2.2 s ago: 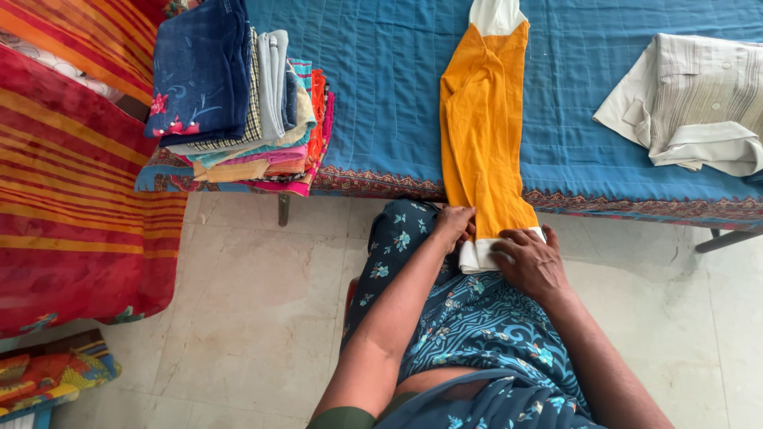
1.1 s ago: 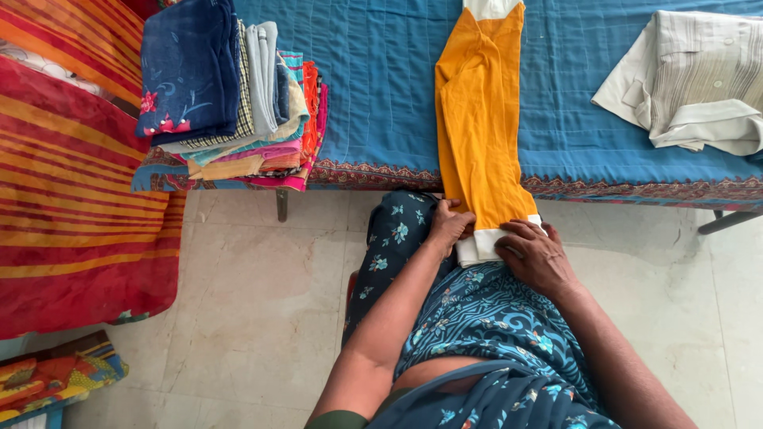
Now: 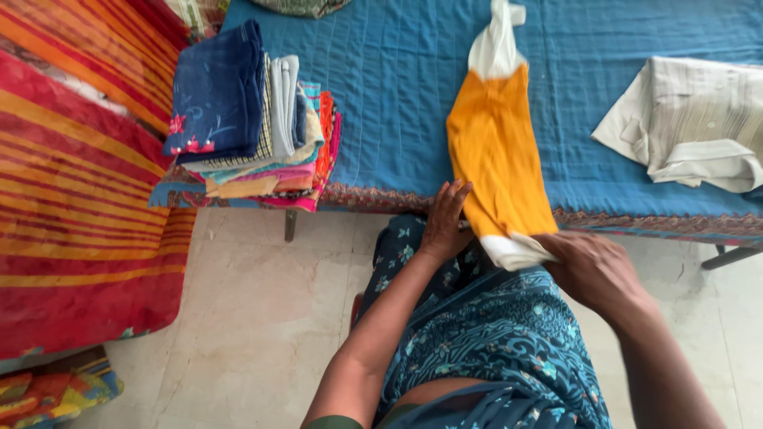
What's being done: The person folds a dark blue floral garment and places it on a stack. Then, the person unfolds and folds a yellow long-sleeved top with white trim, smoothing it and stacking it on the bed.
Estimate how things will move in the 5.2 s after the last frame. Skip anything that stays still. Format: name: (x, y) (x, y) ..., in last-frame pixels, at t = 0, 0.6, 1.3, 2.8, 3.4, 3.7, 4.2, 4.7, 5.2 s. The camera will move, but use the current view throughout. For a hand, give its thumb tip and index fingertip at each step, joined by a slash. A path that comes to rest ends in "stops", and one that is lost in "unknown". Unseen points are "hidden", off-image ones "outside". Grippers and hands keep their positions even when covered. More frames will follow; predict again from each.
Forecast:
yellow top with white trim: (496, 145) (499, 176) (491, 174) (495, 177) (496, 211) (496, 215) (500, 188) (513, 227) (496, 199)
left hand: (474, 227)/(470, 186) (485, 250)/(487, 236) (475, 228)/(472, 229) (494, 75)/(494, 77) (496, 180)/(494, 167) (497, 198)/(496, 194) (472, 177)/(491, 199) (478, 197)/(495, 201) (482, 213)/(496, 223)
right hand: (545, 257)/(534, 240) (606, 254)/(586, 220) (490, 133)/(494, 120) (501, 276)/(494, 269) (494, 298)/(488, 285) (504, 300)/(493, 286) (575, 186)/(561, 167) (624, 336)/(585, 304) (601, 260)/(581, 226)

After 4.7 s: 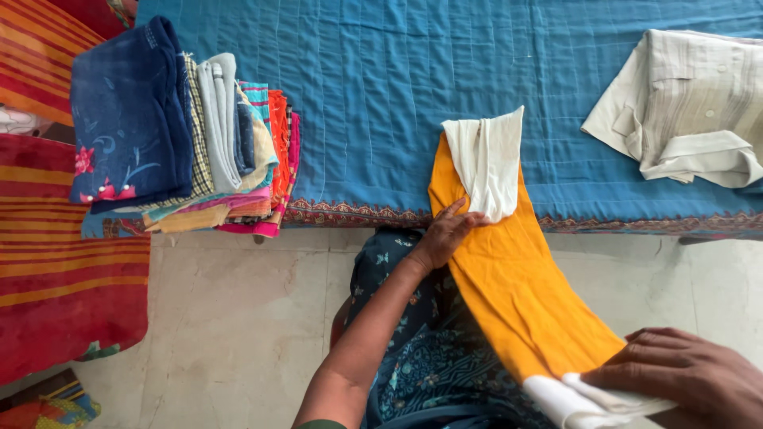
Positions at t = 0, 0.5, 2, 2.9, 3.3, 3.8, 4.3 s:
yellow top with white trim: (510, 265) (491, 229) (482, 195) (469, 308) (437, 300) (495, 316) (501, 320)
left hand: (469, 223)/(488, 221) (474, 239)/(489, 242) (451, 245)/(434, 233) (401, 235)/(450, 228) (366, 269)/(422, 256) (393, 272)/(424, 272) (401, 278)/(431, 270)
right hand: (637, 418)/(592, 373) (614, 325)/(592, 283) (468, 247)/(478, 211) (544, 350)/(522, 335) (529, 308)/(517, 288) (563, 315)/(581, 286) (423, 315)/(443, 259)

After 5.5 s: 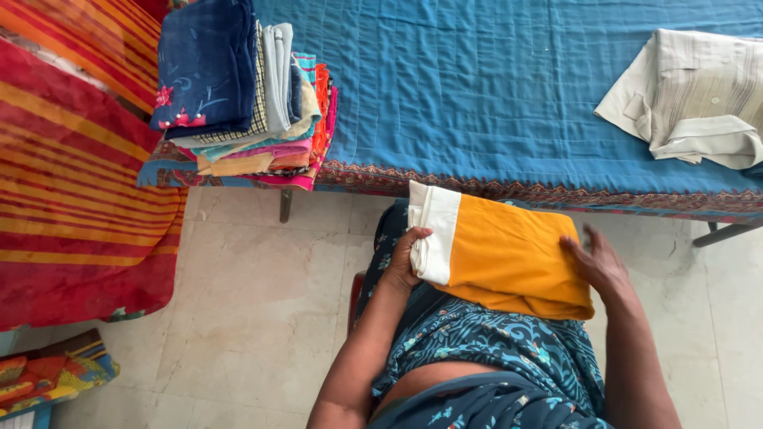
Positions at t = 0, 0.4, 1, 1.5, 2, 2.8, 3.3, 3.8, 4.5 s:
yellow top with white trim: (501, 253) (475, 245) (468, 255) (469, 253) (477, 121) (466, 123) stops
left hand: (429, 231)/(443, 221) (388, 241)/(387, 213) (457, 240)/(441, 217) (410, 236)/(397, 223) (415, 110)/(388, 100) (432, 134)/(419, 116) (431, 131)/(416, 113) (430, 132)/(416, 114) (452, 121)/(440, 107)
right hand: (565, 240)/(583, 225) (546, 231)/(564, 199) (482, 243)/(492, 219) (525, 235)/(537, 218) (559, 101)/(576, 88) (476, 135)/(488, 116) (456, 128)/(465, 112) (496, 132)/(508, 114) (479, 145)/(490, 124)

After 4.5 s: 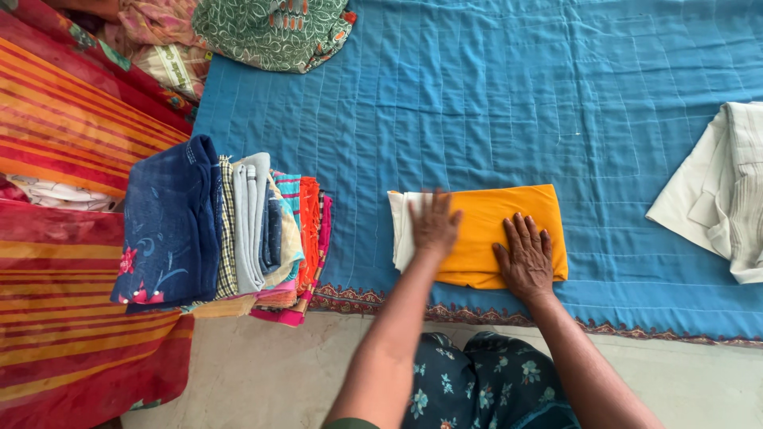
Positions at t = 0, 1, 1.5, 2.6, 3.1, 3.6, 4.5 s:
left hand: (462, 211)/(448, 191) (433, 213)/(419, 194) (456, 248)/(440, 224) (459, 257)/(444, 226) (498, 239)/(493, 213) (401, 206)/(393, 191) (421, 216)/(399, 216)
right hand: (496, 246)/(508, 220) (499, 254)/(506, 229) (531, 257)/(546, 238) (525, 223)/(547, 205) (497, 249)/(505, 223) stops

